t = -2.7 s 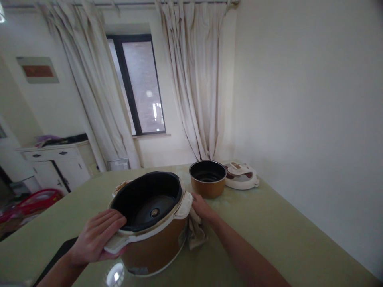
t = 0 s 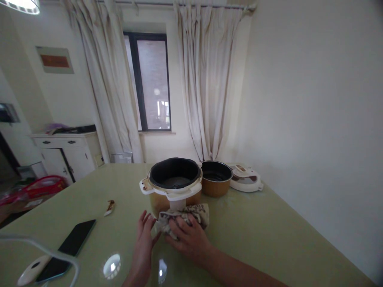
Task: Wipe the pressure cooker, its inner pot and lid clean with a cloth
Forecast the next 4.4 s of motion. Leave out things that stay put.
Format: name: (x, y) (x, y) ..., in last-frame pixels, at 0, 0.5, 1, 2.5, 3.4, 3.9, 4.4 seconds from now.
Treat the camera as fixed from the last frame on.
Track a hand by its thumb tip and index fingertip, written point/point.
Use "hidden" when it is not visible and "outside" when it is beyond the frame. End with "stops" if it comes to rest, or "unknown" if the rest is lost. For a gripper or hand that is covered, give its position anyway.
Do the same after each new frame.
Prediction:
brown and white pressure cooker body: (175, 193) (175, 193) (175, 194) (180, 199) stops
orange inner pot with black lining: (216, 178) (216, 178) (216, 178) (214, 177) (176, 153) (178, 167) (182, 175)
patterned grey and white cloth: (183, 218) (174, 227) hidden (227, 228) stops
right hand: (169, 238)/(165, 234) (174, 245)/(168, 217) (201, 178)/(198, 175) (222, 174)/(223, 178) (197, 145)/(197, 149) (196, 162)/(197, 165) (205, 168)/(206, 167)

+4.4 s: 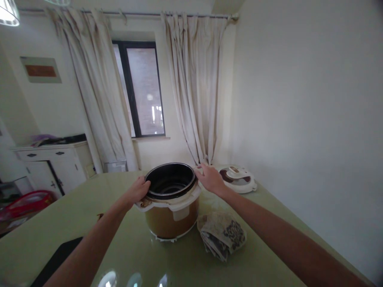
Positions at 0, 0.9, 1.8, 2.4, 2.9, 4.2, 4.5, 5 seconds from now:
orange inner pot with black lining: (171, 183) (172, 172) stops
patterned grey and white cloth: (221, 234) (187, 176) (157, 166) (183, 171) (145, 174) (150, 178) (174, 170) (162, 173)
right hand: (197, 172)/(198, 172) (180, 176)/(184, 170) (153, 166)/(155, 158) (174, 170)/(178, 164) (174, 194)/(180, 191) stops

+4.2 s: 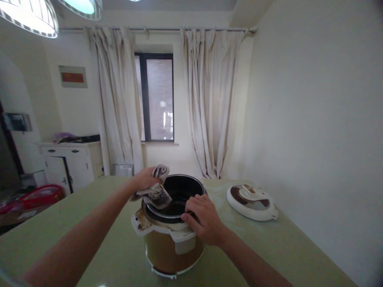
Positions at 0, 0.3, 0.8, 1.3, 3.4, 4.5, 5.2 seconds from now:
patterned grey and white cloth: (154, 190) (181, 183) (168, 185) hidden (160, 208) (163, 207) (176, 172)
left hand: (159, 181)/(162, 176) (186, 182)/(190, 175) (174, 182)/(177, 176) unknown

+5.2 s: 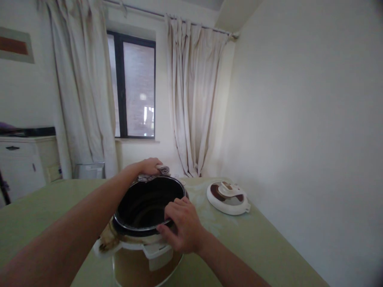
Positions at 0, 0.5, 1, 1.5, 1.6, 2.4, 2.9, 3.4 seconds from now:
patterned grey and white cloth: (154, 173) (185, 182) (116, 192) (127, 228) (137, 227) (173, 178) (171, 177) (99, 202)
left hand: (160, 174)/(162, 173) (185, 184)/(188, 182) (129, 186)/(132, 184) (137, 223)/(144, 217) (150, 222)/(155, 215) (177, 177)/(181, 175) (176, 173)/(178, 172) (113, 194)/(114, 191)

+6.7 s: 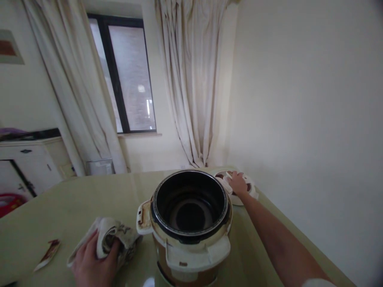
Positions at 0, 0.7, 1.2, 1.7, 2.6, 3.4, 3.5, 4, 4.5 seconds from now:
patterned grey and white cloth: (109, 242) (99, 244) stops
white and maroon cooker lid: (237, 187) (245, 166) (198, 191) (191, 196) (192, 194) (185, 196) (187, 193) (187, 196) (186, 198)
left hand: (114, 235)/(104, 229) (117, 236)/(104, 220) (136, 213)/(148, 197) (142, 210)/(148, 196) (142, 216)/(148, 198) (141, 219)/(147, 198) (141, 219)/(146, 198) (146, 222)/(142, 199) (150, 220)/(145, 198)
right hand: (229, 176)/(232, 174) (246, 154)/(241, 143) (197, 176)/(193, 162) (186, 181)/(187, 168) (178, 181)/(187, 169) (173, 181)/(173, 168) (180, 179)/(176, 168) (184, 179)/(176, 172) (182, 178)/(177, 173)

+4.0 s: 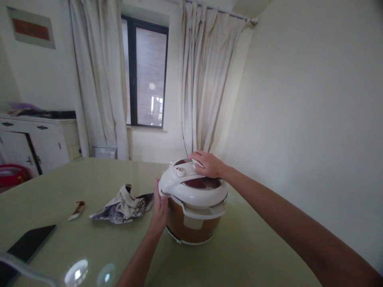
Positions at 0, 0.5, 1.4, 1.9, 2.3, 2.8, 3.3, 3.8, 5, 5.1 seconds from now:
white and maroon cooker lid: (194, 181) (193, 182) (194, 180) (195, 182) (194, 182) (195, 176) (196, 181) (195, 180) (200, 176) (201, 177)
left hand: (164, 193)/(158, 179) (167, 192)/(160, 178) (168, 190)/(160, 176) (170, 189)/(162, 176) (170, 185)/(164, 172) (170, 179)/(166, 169) (171, 188)/(166, 174) (171, 187)/(166, 175) (185, 185)/(173, 172) (188, 186)/(174, 173)
right hand: (195, 166)/(189, 161) (193, 166)/(189, 162) (194, 165)/(189, 160) (196, 168)/(192, 162) (197, 166)/(193, 161) (196, 161)/(193, 158) (195, 166)/(192, 161) (198, 155)/(199, 157) (198, 159)/(203, 156) (198, 159)/(203, 156)

